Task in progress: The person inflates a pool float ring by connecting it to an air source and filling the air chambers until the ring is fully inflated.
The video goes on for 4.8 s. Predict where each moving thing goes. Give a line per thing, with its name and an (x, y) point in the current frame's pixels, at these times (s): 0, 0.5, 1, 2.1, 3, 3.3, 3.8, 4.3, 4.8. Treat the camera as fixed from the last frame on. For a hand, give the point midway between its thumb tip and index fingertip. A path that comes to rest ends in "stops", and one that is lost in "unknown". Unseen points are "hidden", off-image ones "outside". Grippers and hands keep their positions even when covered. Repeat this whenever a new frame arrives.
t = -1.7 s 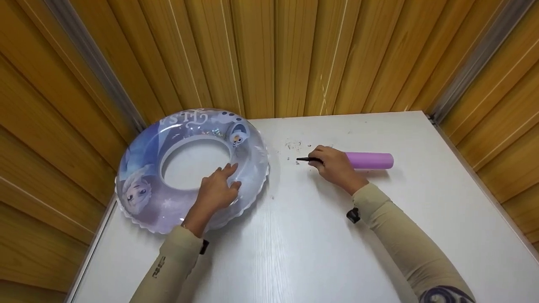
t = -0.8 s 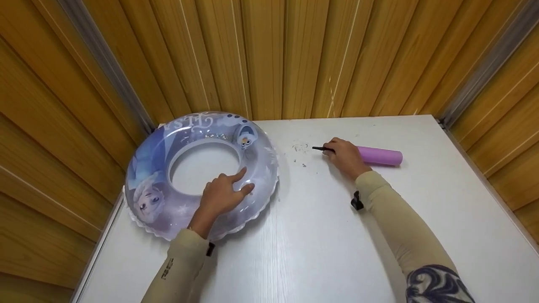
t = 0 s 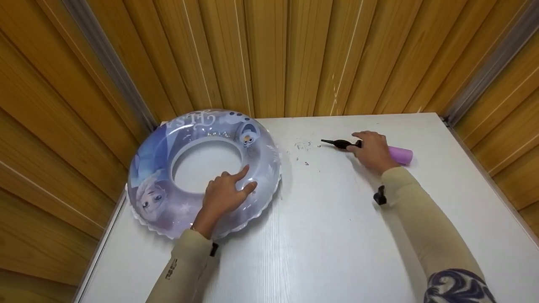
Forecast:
left hand: (257, 178) (256, 177) (256, 177) (255, 177) (255, 176) (255, 176) (255, 175) (251, 176) (245, 175)
right hand: (355, 144) (383, 149) (382, 144) (296, 176) (256, 195) (257, 194) stops

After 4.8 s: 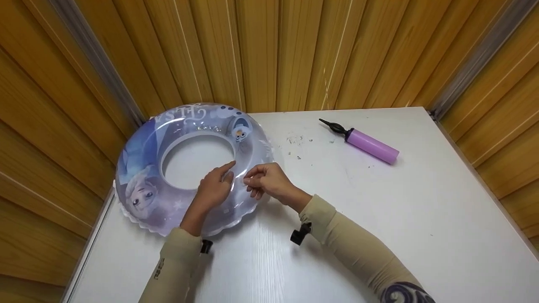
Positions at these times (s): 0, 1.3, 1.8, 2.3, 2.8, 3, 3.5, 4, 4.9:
left hand: (237, 169) (233, 181) (233, 181) (232, 182) (233, 182) (234, 182) (233, 181) (231, 181) (245, 183)

